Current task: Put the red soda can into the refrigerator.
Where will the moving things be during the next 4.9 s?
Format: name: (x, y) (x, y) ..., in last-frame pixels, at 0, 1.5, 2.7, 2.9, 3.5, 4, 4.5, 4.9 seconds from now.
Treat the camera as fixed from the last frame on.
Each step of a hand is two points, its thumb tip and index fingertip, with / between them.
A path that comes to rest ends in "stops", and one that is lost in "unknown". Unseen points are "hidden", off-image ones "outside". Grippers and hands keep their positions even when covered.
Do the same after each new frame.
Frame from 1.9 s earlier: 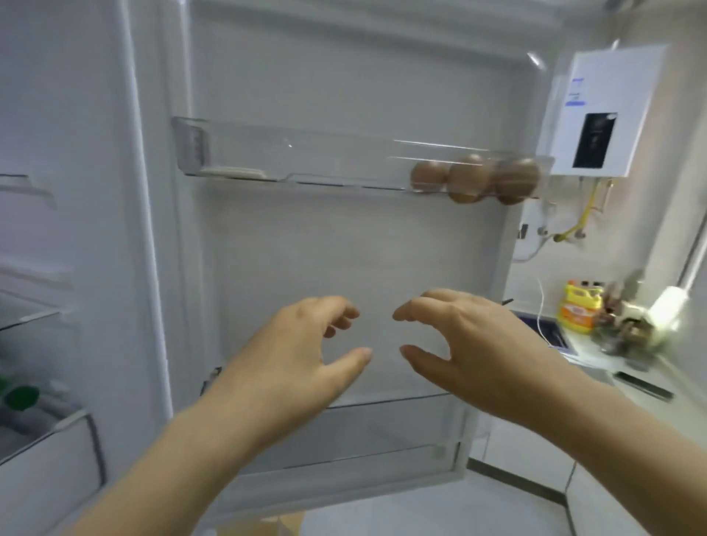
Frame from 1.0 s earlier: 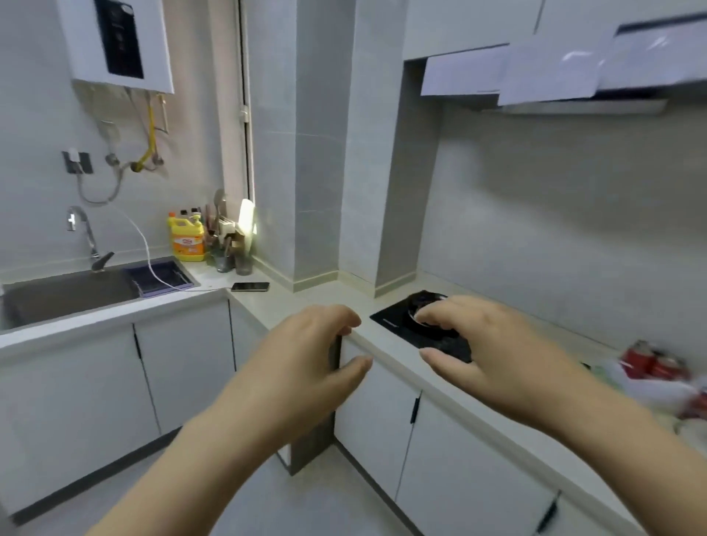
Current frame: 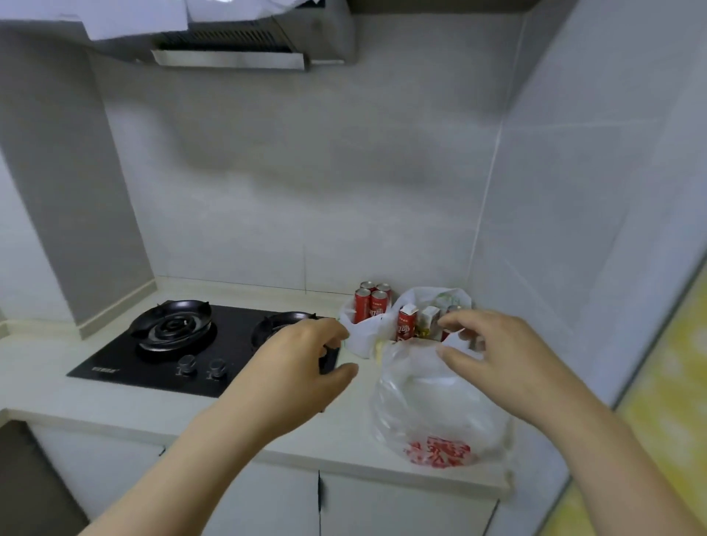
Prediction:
red soda can: (362, 306) (362, 306) (361, 300) (362, 303) (360, 311) (355, 302) (339, 243) (308, 184)
red soda can: (379, 306) (379, 306) (375, 300) (375, 301) (377, 306) (377, 290) (372, 234) (361, 173)
left hand: (357, 358)/(353, 333) (350, 274)/(348, 268) (364, 288)/(361, 286) (364, 294)/(364, 287) (361, 305)/(360, 294) (358, 297)/(356, 288) (346, 231)/(337, 222) (314, 154)/(311, 152)
right hand: (437, 349)/(429, 326) (383, 277)/(384, 270) (373, 297)/(374, 285) (373, 298)/(374, 288) (370, 307)/(375, 296) (372, 292)/(375, 280) (371, 235)/(378, 218) (365, 151)/(373, 150)

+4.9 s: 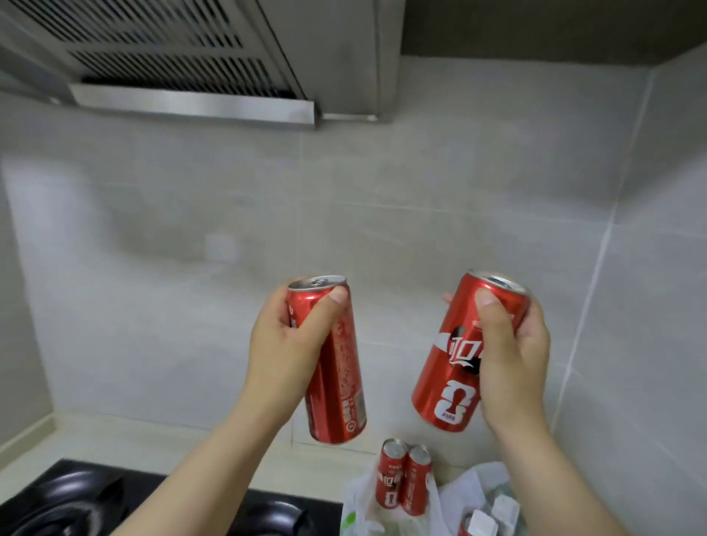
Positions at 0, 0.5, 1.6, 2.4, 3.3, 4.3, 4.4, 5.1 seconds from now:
red soda can: (328, 360) (317, 335) hidden hidden hidden hidden hidden hidden
red soda can: (468, 351) (435, 305) hidden hidden hidden hidden hidden hidden
left hand: (349, 295)/(339, 283) (322, 240)/(314, 237) unknown
right hand: (477, 299)/(479, 285) (456, 230)/(416, 229) unknown

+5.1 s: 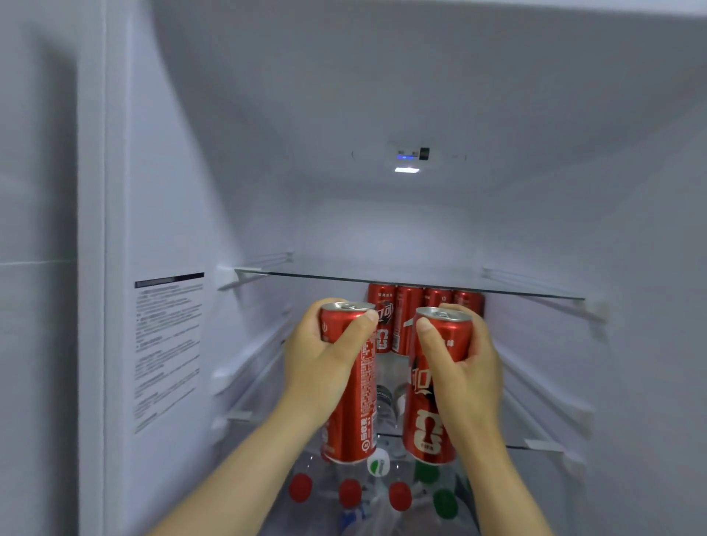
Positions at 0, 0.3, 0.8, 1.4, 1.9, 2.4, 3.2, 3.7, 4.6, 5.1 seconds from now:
red soda can: (349, 382) (351, 367) (368, 348) (382, 340) (382, 340) (388, 339) (442, 333) (443, 332) (424, 327) hidden
red soda can: (436, 386) (431, 374) (436, 357) (464, 335) (461, 332) (471, 332) (474, 334) stops
left hand: (376, 317)/(363, 312) (378, 316)/(364, 307) (384, 330)/(373, 307) (393, 353)/(376, 333) (393, 355)/(376, 331) (395, 358)/(383, 340) (441, 355)/(435, 354) (442, 356)/(434, 349) (547, 438)/(539, 389) unknown
right hand: (416, 325)/(437, 311) (413, 324)/(432, 306) (419, 334)/(435, 314) (463, 361)/(476, 357) (434, 372)/(444, 337) (460, 364)/(464, 355) (464, 365)/(465, 356) (462, 366)/(464, 356) (631, 525)/(624, 483) unknown

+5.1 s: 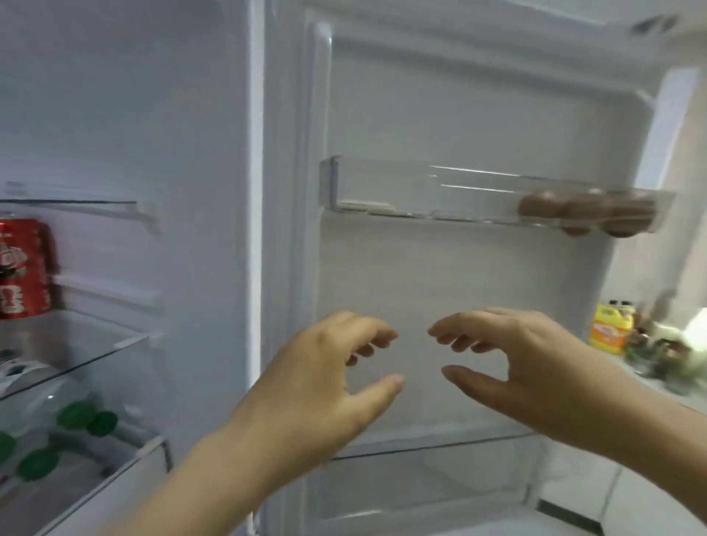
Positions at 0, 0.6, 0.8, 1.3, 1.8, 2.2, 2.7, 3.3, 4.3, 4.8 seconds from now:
left hand: (413, 372)/(410, 332) outside outside unknown
right hand: (440, 369)/(420, 333) outside unknown

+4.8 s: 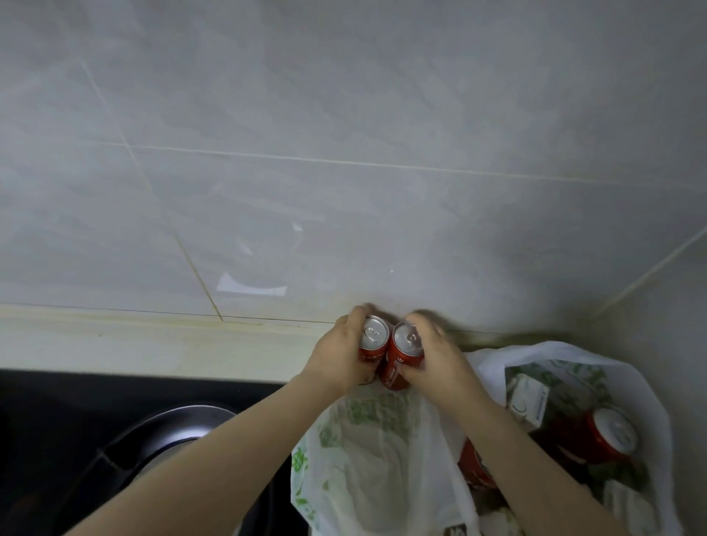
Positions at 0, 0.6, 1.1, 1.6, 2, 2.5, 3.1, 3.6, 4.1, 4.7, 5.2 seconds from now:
red soda can: (372, 345) (350, 361) (271, 309) hidden hidden hidden hidden hidden hidden hidden hidden
red soda can: (402, 354) (413, 374) (478, 329) hidden hidden hidden hidden hidden hidden hidden hidden
left hand: (375, 359)/(370, 317) (358, 382)/(345, 335) (233, 316)/(172, 168) unknown
right hand: (397, 369)/(401, 324) (402, 388)/(418, 340) unknown

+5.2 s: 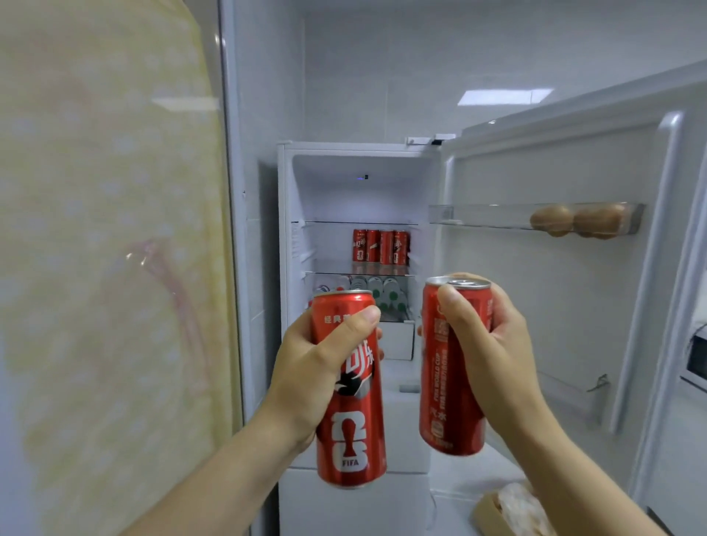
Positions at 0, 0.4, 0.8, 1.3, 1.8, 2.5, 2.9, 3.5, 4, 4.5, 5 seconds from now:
red soda can: (348, 388) (295, 352) (328, 310) (346, 290) (330, 264) (333, 251) (339, 251) (348, 249) (350, 249) (350, 248) (358, 247)
red soda can: (455, 365) (368, 332) (381, 295) (386, 279) (362, 257) (360, 250) (364, 251) (368, 248) stops
left hand: (381, 313)/(373, 316) (312, 299)/(322, 298) (349, 267)/(343, 272) (355, 261)/(352, 261) (336, 242)/(337, 244) (341, 233)/(338, 234) (349, 237)/(342, 236) (352, 251)/(348, 250) (352, 254)/(348, 251) (350, 255)/(344, 248) (357, 258)/(355, 248)
right hand: (442, 298)/(436, 281) (356, 281)/(361, 269) (372, 258)/(374, 249) (379, 251)/(380, 246) (356, 236)/(360, 232) (357, 231)/(361, 228) (359, 234)/(363, 231) (363, 240)/(370, 239) (366, 245)/(365, 251) (369, 251)/(366, 250) (377, 246)/(375, 248)

